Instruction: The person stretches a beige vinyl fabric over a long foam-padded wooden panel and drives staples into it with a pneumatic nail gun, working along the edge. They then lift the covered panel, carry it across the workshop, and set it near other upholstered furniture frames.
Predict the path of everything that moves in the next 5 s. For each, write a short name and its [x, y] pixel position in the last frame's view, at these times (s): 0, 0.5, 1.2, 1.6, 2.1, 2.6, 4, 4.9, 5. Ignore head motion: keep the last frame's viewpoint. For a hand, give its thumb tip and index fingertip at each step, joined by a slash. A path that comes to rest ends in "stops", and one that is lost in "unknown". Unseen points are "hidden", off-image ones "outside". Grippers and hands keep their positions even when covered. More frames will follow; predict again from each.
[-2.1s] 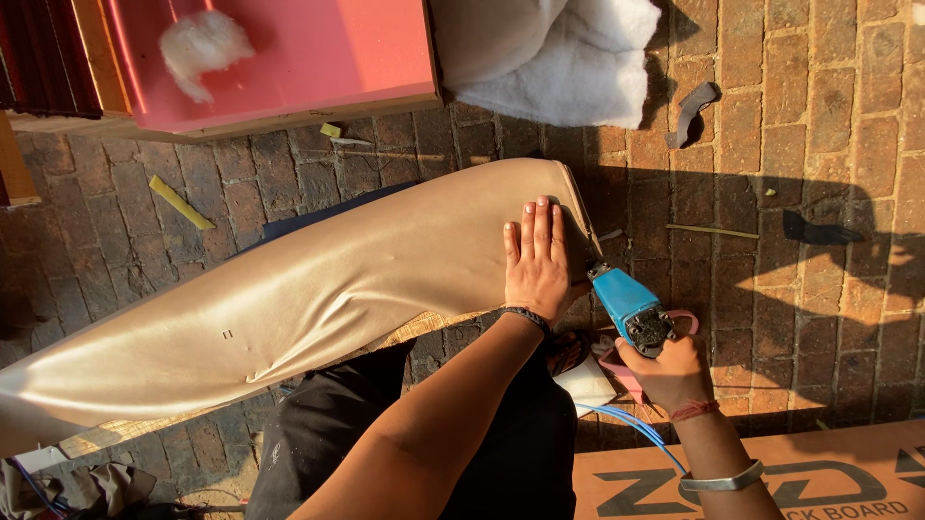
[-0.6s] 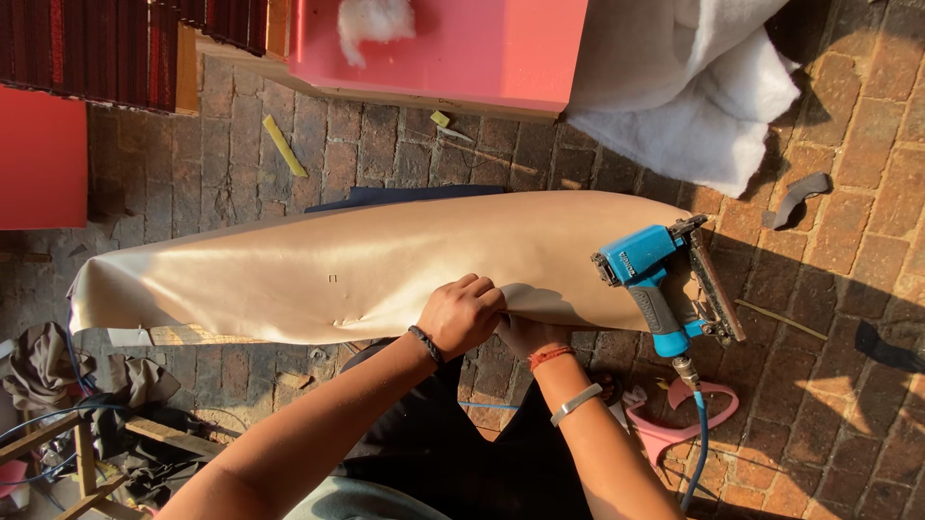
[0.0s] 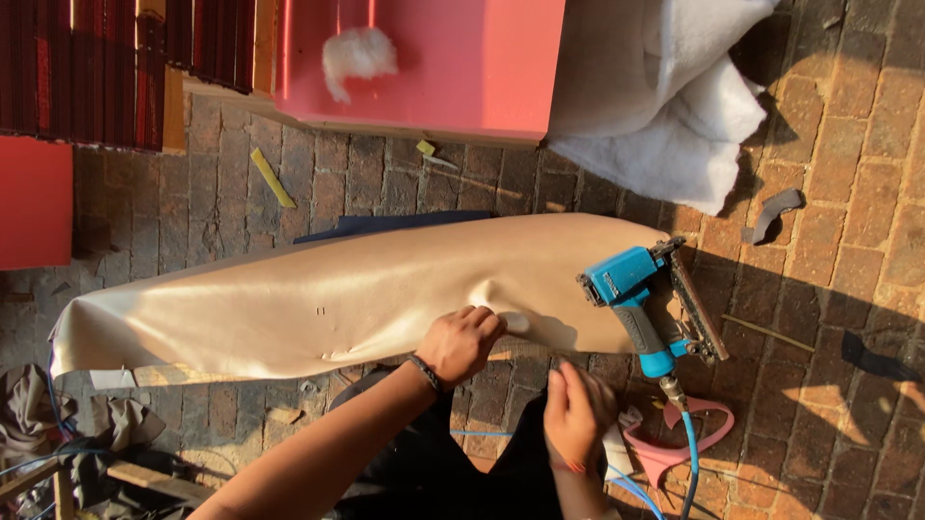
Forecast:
blue pneumatic nail gun: [646, 298] [646, 298] [646, 298] [646, 298] [646, 298] [727, 338] [600, 361] [622, 215] [620, 212]
long panel covered in beige vinyl: [369, 299] [367, 298] [366, 298] [373, 291] [375, 293] [376, 303] [370, 308] [340, 266] [341, 263]
left hand: [499, 331]/[498, 322] [510, 316]/[507, 312] [525, 335]/[521, 322] [568, 267]/[586, 234] [551, 355]/[563, 288] [548, 360]/[578, 314] [518, 355]/[469, 288] [401, 299]/[401, 285] [409, 291]/[409, 283]
right hand: [559, 369]/[564, 356] [553, 318]/[550, 313] [548, 351]/[547, 350] [548, 358]/[544, 356] [553, 365]/[558, 366] [682, 357]/[702, 346] [580, 372]/[610, 354] [606, 259]/[619, 205] [606, 256]/[620, 202]

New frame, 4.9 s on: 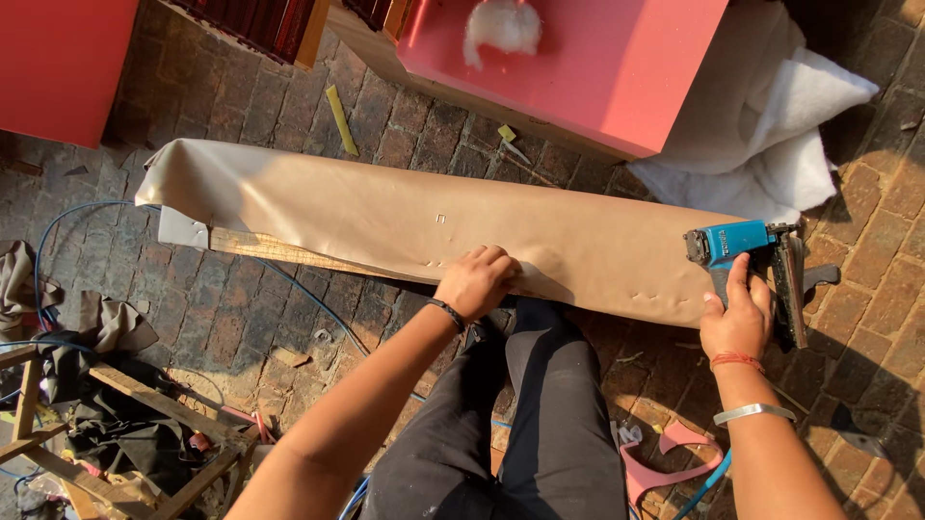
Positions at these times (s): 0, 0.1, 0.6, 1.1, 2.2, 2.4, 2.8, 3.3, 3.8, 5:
blue pneumatic nail gun: [747, 260] [748, 256] [747, 261] [740, 260] [740, 260] [740, 260] [739, 285] [632, 321] [548, 287] [461, 215]
long panel covered in beige vinyl: [455, 235] [456, 232] [458, 236] [455, 227] [451, 238] [452, 242] [452, 250] [454, 252] [453, 228] [399, 203]
left hand: [508, 282]/[511, 269] [517, 277]/[519, 270] [535, 279]/[532, 278] [531, 288]/[531, 269] [528, 304]/[529, 299] [529, 308]/[531, 301] [530, 320]/[534, 314] [533, 318]/[536, 314] [535, 310]/[537, 307] [365, 236]/[319, 191]
right hand: [704, 294]/[739, 249] [706, 292]/[741, 246] [704, 295]/[744, 253] [554, 282]/[555, 267] [471, 247]/[468, 203] [642, 275]/[671, 250] [713, 315]/[751, 298] [636, 343]/[657, 338] [565, 309]/[573, 292] [485, 254]/[473, 211]

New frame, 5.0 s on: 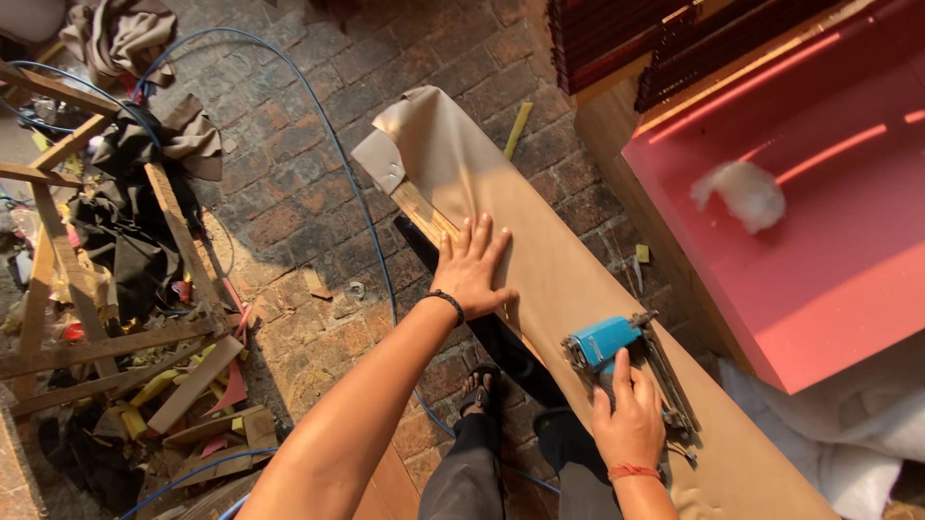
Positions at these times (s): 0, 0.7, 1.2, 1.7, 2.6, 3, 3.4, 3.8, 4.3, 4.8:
blue pneumatic nail gun: [622, 358] [623, 337] [615, 348] [598, 351] [575, 280] stops
long panel covered in beige vinyl: [567, 296] [557, 277] [567, 310] [555, 321] [514, 241] [503, 225] [495, 217] [470, 216] [460, 212] [505, 265]
left hand: [513, 297]/[504, 228] [522, 293]/[510, 225] [508, 357]/[520, 269] [489, 384]/[515, 300] [429, 154]/[445, 132] [412, 176]/[428, 139] [410, 167]/[402, 183] [405, 174]/[409, 191] [388, 174]/[378, 199] [386, 201]/[368, 218]
right hand: [598, 393]/[622, 352] [599, 384]/[624, 341] [589, 383]/[623, 352] [575, 391]/[607, 365] [435, 162]/[434, 139] [396, 173]/[389, 153] [398, 180]/[393, 170] [419, 144]/[408, 127] [395, 153]/[405, 152] [542, 240]/[556, 235]

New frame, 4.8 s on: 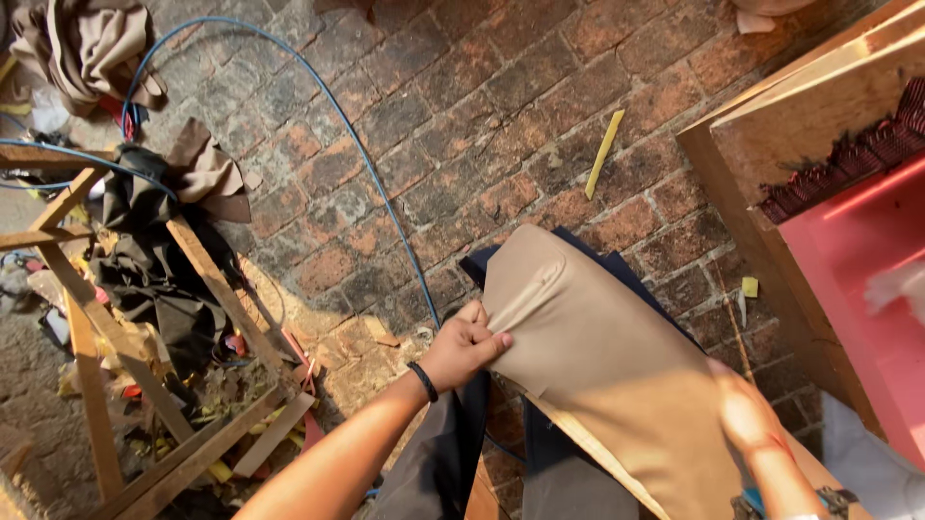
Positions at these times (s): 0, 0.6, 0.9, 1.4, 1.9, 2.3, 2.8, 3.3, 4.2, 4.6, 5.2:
blue pneumatic nail gun: [809, 504] [809, 504] [809, 504] [809, 504] [809, 504] [811, 509] [582, 417] [535, 375] [613, 439] outside outside
long panel covered in beige vinyl: [665, 419] [645, 404] [646, 407] [653, 428] [671, 419] [700, 445] [724, 473] [695, 466] [730, 482] outside [803, 517]
left hand: [506, 341]/[482, 357] [508, 358]/[481, 366] [497, 365]/[466, 373] [492, 360]/[463, 372] [489, 375]/[465, 389] [495, 361]/[478, 377] [493, 354]/[473, 373] [497, 351]/[490, 372] [488, 349]/[477, 359] [552, 409]/[578, 387] [597, 415]/[610, 403]
right hand: [688, 355]/[695, 334] [546, 311]/[533, 293] [531, 320]/[541, 313] [593, 294]/[593, 278] [504, 303]/[503, 275] [745, 512]/[815, 492] [589, 446]/[604, 416] [532, 397]/[551, 382] [602, 456]/[628, 440] outside [650, 445]/[655, 436]

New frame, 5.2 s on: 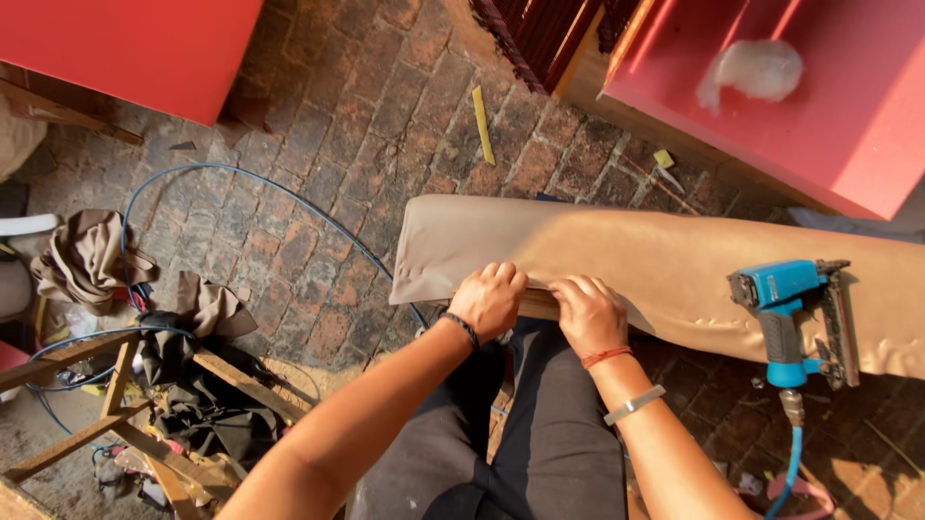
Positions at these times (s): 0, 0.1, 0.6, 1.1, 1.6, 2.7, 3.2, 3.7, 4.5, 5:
blue pneumatic nail gun: [792, 312] [792, 312] [792, 312] [792, 312] [792, 312] [584, 321] [485, 301] [457, 294] [818, 332] [818, 332]
long panel covered in beige vinyl: [691, 282] [690, 279] [688, 264] [684, 271] [678, 275] [671, 280] [645, 285] [649, 285] [722, 299] [708, 292]
left hand: [513, 298]/[518, 284] [513, 290]/[517, 278] [515, 298]/[517, 283] [523, 306]/[521, 306] [520, 312]/[521, 310] [522, 323]/[523, 321] [524, 326]/[526, 320] [520, 325]/[522, 318] [599, 319]/[598, 314] [589, 334]/[591, 323]
right hand: [556, 295]/[555, 286] [555, 280]/[554, 276] [546, 291]/[543, 282] [545, 304]/[541, 299] [572, 218]/[572, 207] [597, 341]/[607, 316] [510, 315]/[522, 299] [493, 309]/[498, 283] [631, 351]/[634, 324] [621, 332]/[617, 329]

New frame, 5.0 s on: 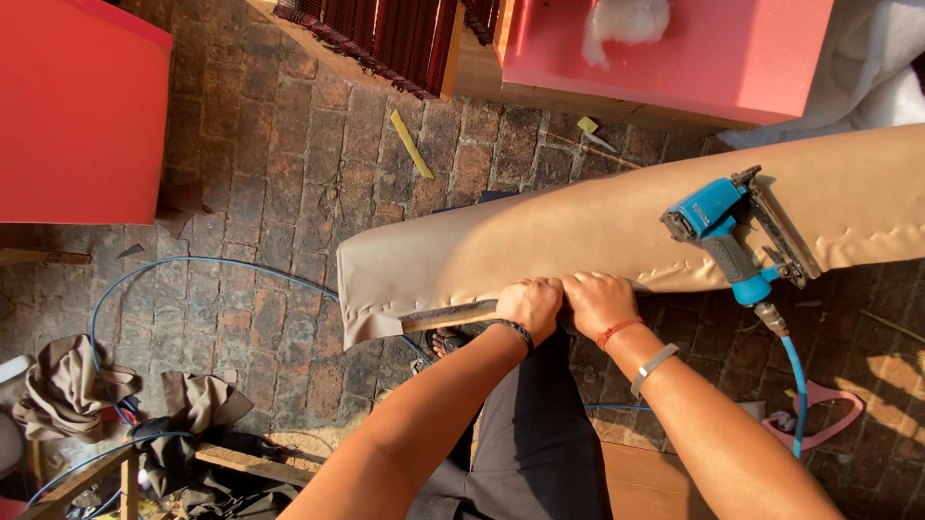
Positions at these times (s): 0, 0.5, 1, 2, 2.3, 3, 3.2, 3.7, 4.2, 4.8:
blue pneumatic nail gun: [733, 231] [733, 231] [733, 231] [652, 349] [608, 349] [507, 365] [594, 355] [596, 354] [612, 335] [797, 485]
long panel covered in beige vinyl: [643, 231] [635, 245] [638, 244] [641, 263] [627, 256] [614, 262] [621, 259] [639, 246] [663, 238] [684, 262]
left hand: [548, 307]/[546, 296] [524, 205]/[521, 196] [579, 293]/[597, 245] [572, 338]/[544, 269] [554, 338]/[517, 264] [499, 344]/[446, 279] [494, 350]/[445, 279] [483, 338]/[438, 265] [472, 337]/[433, 255] [475, 339]/[461, 270]
right hand: [577, 295]/[572, 293] [568, 311]/[569, 310] [565, 312]/[566, 318] [638, 366]/[648, 368] [596, 367]/[608, 369] [516, 372]/[528, 363] [587, 367]/[599, 361] [580, 370]/[589, 361] [586, 344]/[594, 332] [717, 428]/[723, 425]

